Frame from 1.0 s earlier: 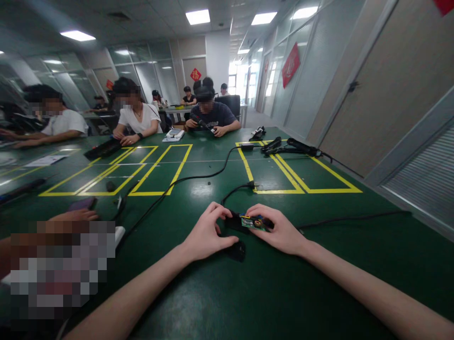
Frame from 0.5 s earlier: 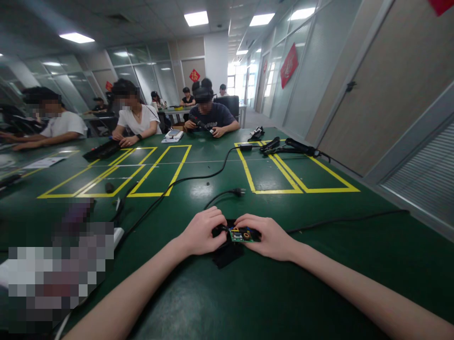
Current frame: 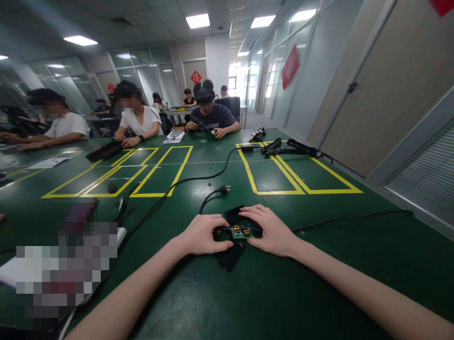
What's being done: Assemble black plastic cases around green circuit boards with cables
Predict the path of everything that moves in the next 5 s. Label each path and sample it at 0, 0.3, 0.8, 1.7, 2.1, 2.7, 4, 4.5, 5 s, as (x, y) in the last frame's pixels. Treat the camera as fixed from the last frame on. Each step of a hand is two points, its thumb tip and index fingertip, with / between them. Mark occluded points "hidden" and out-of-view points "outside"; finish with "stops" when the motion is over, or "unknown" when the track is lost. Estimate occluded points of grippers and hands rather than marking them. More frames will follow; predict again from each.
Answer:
black plastic case base: (231, 256) (230, 254) (231, 257) (237, 257) (238, 248) (238, 243) stops
left hand: (231, 246)/(229, 233) (236, 257)/(228, 227) (238, 260)/(230, 222) (239, 235)/(232, 226) (234, 231)/(231, 222) (229, 225)/(230, 217) (223, 240)/(227, 241) (225, 239)/(228, 242) (226, 237)/(227, 240)
right hand: (250, 237)/(236, 218) (246, 232)/(240, 223) (244, 231)/(243, 223) (248, 241)/(236, 230) (249, 243)/(241, 231) (250, 232)/(242, 222) (256, 232)/(261, 244) (255, 232)/(259, 244) (257, 232)/(258, 239)

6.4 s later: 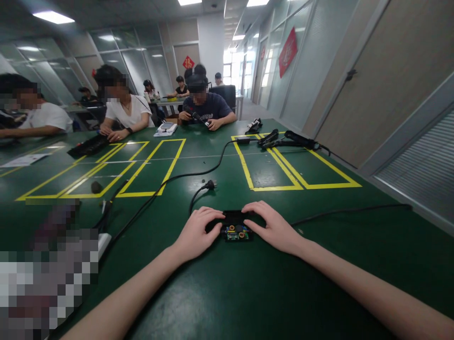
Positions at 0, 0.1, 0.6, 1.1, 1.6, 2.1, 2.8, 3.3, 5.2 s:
black plastic case base: (238, 239) (238, 239) (238, 239) (238, 239) (238, 239) (238, 239) (241, 241) (239, 245) (243, 250)
black plastic case lid: (234, 217) (235, 216) (236, 218) (236, 218) (236, 220) (239, 231) (240, 234) (239, 237) (241, 243)
left hand: (219, 224)/(226, 218) (220, 225)/(226, 221) (222, 225)/(220, 220) (222, 224)/(226, 213) (221, 226)/(226, 217) (216, 220)/(225, 222) (233, 237)/(241, 229) (231, 245)/(239, 232) (241, 245)/(226, 247)
right hand: (246, 220)/(241, 214) (247, 221)/(241, 211) (247, 222)/(238, 212) (246, 221)/(237, 211) (247, 223)/(236, 214) (251, 216)/(240, 220) (247, 237)/(242, 235) (243, 245)/(240, 238) (244, 254)/(230, 237)

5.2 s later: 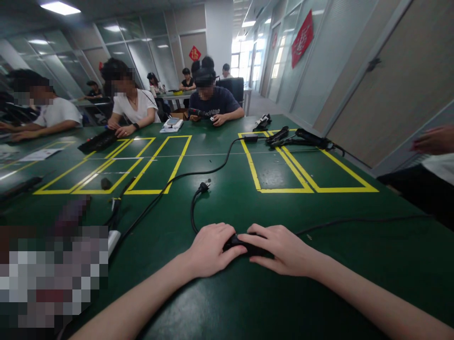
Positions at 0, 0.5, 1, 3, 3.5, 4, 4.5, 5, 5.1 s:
green circuit board with cables: hidden hidden hidden (345, 189) (352, 187) (322, 192) (290, 207) (287, 210) (287, 210)
black plastic case base: (248, 252) (304, 216) (348, 187) (343, 195) (343, 195) (315, 198) (246, 242) (248, 246) (249, 246)
black plastic case lid: (247, 245) (302, 210) (348, 181) (333, 187) (333, 187) (308, 192) (237, 225) (241, 228) (241, 229)
left hand: (246, 247)/(231, 248) (240, 244)/(247, 233) (241, 247)/(247, 242) (241, 247)/(244, 248) (241, 247)/(243, 248) (241, 246)/(245, 246) (243, 251)/(249, 227) (244, 249)/(243, 227) (241, 243)/(240, 232)

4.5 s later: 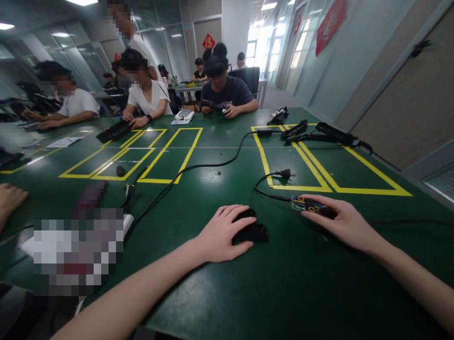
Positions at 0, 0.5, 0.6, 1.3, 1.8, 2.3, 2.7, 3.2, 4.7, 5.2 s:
green circuit board with cables: (305, 205) (301, 208) (301, 208) (278, 219) (258, 228) (255, 228) (255, 226) (254, 227) (254, 238) (253, 235)
black plastic case base: (254, 236) (257, 240) (257, 240) (258, 249) (257, 254) (257, 254) (256, 246) (255, 244) stops
black plastic case lid: (246, 218) (250, 222) (251, 222) (253, 209) stops
left hand: (251, 245)/(258, 221) (253, 242)/(253, 221) (249, 236)/(249, 226) (254, 254)/(255, 206) (250, 236)/(240, 225) (240, 228)/(237, 226) (240, 226)/(242, 226) (240, 226)/(241, 226) (242, 229)/(230, 238) (239, 222)/(232, 232)
right hand: (303, 211)/(295, 198) (298, 212)/(289, 201) (298, 213)/(289, 201) (275, 225)/(268, 217) (259, 232)/(251, 222) (263, 240)/(251, 218) (264, 235)/(250, 220) (263, 233)/(251, 219) (267, 226)/(279, 242) (272, 228)/(274, 236)

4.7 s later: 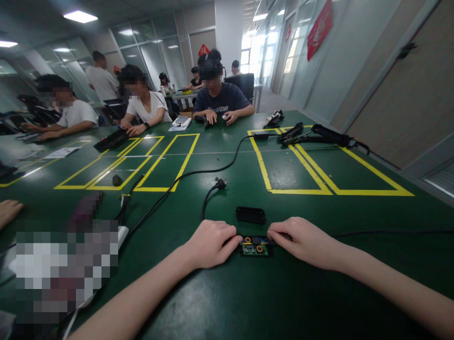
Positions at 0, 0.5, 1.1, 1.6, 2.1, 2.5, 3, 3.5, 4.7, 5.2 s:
black plastic case base: (255, 253) (254, 251) (254, 251) (254, 251) (254, 251) (253, 251) (250, 253) (250, 250) (253, 272) (254, 260)
black plastic case lid: (250, 215) (250, 215) (251, 216) (252, 227) (253, 232) (255, 240) (252, 242) (252, 235) (255, 239) (255, 238)
left hand: (241, 238)/(229, 247) (237, 230)/(231, 241) (238, 228)/(241, 210) (237, 229)/(245, 218) (237, 233)/(247, 226) (233, 231)/(247, 233) (252, 259)/(251, 238) (251, 254)/(249, 231) (247, 262)/(248, 244) (251, 261)/(251, 244)
right hand: (266, 233)/(280, 251) (272, 235)/(275, 244) (269, 225)/(256, 210) (267, 226)/(252, 215) (267, 237)/(247, 228) (267, 249)/(246, 244) (264, 253)/(247, 243) (261, 252)/(245, 234) (255, 280)/(246, 256) (254, 261)/(249, 249)

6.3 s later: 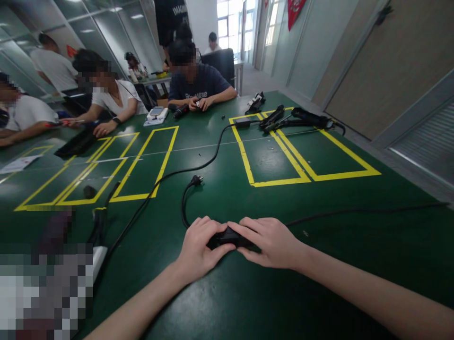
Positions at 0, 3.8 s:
black plastic case base: (233, 244) (338, 164)
black plastic case lid: (233, 236) (330, 160)
left hand: (237, 245)/(227, 235) (223, 238)/(231, 238)
right hand: (239, 244)/(228, 226) (345, 152)/(350, 146)

